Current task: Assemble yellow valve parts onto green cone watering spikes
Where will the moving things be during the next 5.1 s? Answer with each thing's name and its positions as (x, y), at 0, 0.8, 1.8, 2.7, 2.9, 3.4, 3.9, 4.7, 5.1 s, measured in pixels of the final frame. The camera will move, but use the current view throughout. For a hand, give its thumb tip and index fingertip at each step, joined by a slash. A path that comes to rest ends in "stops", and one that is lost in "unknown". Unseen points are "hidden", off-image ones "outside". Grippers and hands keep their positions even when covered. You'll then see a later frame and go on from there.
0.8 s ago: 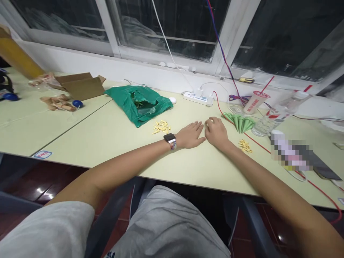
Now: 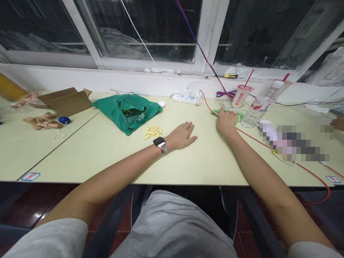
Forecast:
green cone watering spike: hidden (187, 116) (160, 108) (173, 121) (174, 122) (174, 126) (174, 126) (175, 126) (177, 127)
left hand: (197, 138)/(195, 126) (188, 116)/(187, 111) (162, 106)/(160, 104) (173, 118)/(175, 113) (174, 119)/(175, 114) (174, 124)/(170, 120) (175, 123)/(171, 121) (175, 125)/(171, 121) (179, 126)/(171, 121)
right hand: (220, 116)/(222, 111) (186, 126)/(187, 125) (164, 142)/(159, 143) (177, 120)/(177, 120) (180, 118)/(179, 118) (180, 120)/(179, 121) (180, 123)/(179, 122) stops

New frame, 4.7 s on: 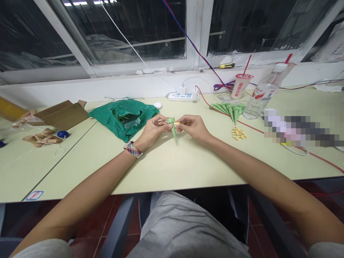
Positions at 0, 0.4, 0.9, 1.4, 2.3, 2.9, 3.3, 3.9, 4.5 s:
green cone watering spike: (173, 128) (174, 128) (172, 126) (168, 127) (170, 128) (172, 132) (173, 133) stops
yellow valve body: (177, 125) (178, 124) (176, 124) (173, 125) (174, 126) (177, 129) stops
left hand: (172, 127)/(168, 123) (176, 127)/(168, 122) (175, 125)/(171, 118) (173, 124)/(170, 117) (175, 126)/(173, 118) (178, 129)/(177, 122) (178, 130)/(177, 123) stops
right hand: (174, 125)/(176, 125) (175, 125)/(176, 125) (173, 127)/(176, 126) (207, 127)/(205, 126) (211, 124)/(211, 122) (183, 130)/(186, 130) (181, 132)/(184, 133) stops

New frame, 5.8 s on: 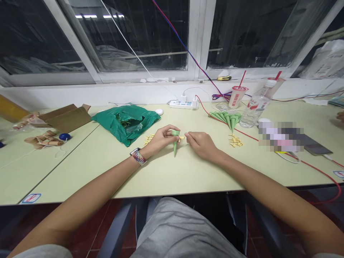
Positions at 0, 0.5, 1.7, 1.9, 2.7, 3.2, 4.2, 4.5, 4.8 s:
green cone watering spike: (175, 140) (175, 141) (177, 141) (177, 141) (177, 141) (178, 141) (178, 140) (182, 138) (188, 134)
right hand: (186, 134)/(190, 144) (182, 140)/(185, 141) (184, 138)/(185, 142) (184, 137)/(186, 144) (184, 137)/(187, 144) (183, 137)/(188, 144) (185, 137)/(186, 143) (186, 134)/(187, 138) (191, 131)/(190, 129)

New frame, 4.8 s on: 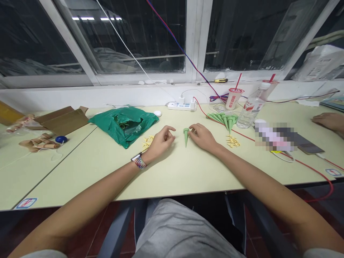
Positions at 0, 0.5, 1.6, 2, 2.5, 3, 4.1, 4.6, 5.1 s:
green cone watering spike: (186, 135) (186, 134) (185, 129) stops
green cone watering spike: hidden hidden hidden (205, 117) (176, 128) (167, 125) (157, 127) (159, 129) (161, 128)
yellow valve body: hidden hidden hidden hidden hidden hidden hidden (165, 147) (169, 140)
left hand: (174, 138)/(176, 132) (174, 138)/(176, 133) (175, 139)/(177, 135) (177, 135)/(177, 131) (173, 127)/(173, 124) (163, 122)/(165, 119) (157, 121)/(159, 118) (160, 122)/(162, 119) (161, 122)/(162, 119)
right hand: (190, 132)/(188, 131) (185, 140)/(183, 133) (227, 122)/(234, 116) (205, 122)/(208, 111) (178, 133)/(177, 127) (168, 133)/(170, 129) (172, 142)/(172, 144) (169, 146)/(166, 143) (169, 140)/(167, 142)

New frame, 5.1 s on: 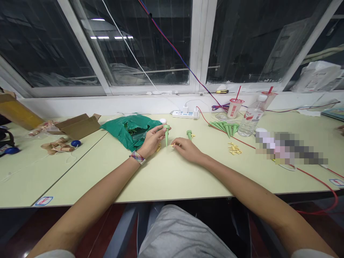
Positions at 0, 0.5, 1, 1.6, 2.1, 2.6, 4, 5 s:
green cone watering spike: (167, 134) (174, 137) stops
yellow valve body: (174, 145) (177, 135) (177, 137) (178, 135) (179, 137) (180, 138) (180, 138) (179, 135)
left hand: (167, 129)/(168, 126) (172, 136)/(173, 128) (174, 138)/(174, 130) (176, 137)/(175, 136) (176, 138)/(174, 135) (178, 138)/(175, 137) (179, 138)/(177, 137) (179, 139)/(176, 134)
right hand: (174, 146)/(172, 148) (178, 137)/(177, 137) (178, 139)/(177, 140) (181, 137)/(178, 138) (178, 136)/(180, 140) (179, 136)/(181, 140) (178, 137)/(181, 140) (237, 143)/(234, 143)

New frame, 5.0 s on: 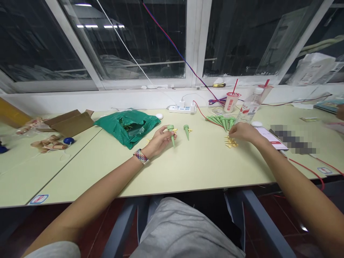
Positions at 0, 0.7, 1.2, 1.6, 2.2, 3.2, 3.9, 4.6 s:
yellow valve body: (175, 130) (174, 132) (175, 132) (177, 135) stops
yellow valve screw: hidden (181, 130) (183, 133) (181, 135) (180, 134) (180, 137) (181, 136) hidden
left hand: (176, 134)/(172, 129) (176, 134)/(173, 131) (176, 135)/(173, 131) (178, 138)/(176, 133) (179, 138)/(175, 132) (180, 138)/(176, 132) stops
right hand: (232, 137)/(230, 137) (182, 131)/(181, 131) (184, 134)/(181, 134) (180, 136)/(180, 136) (180, 134)/(182, 141) (180, 136)/(183, 140) stops

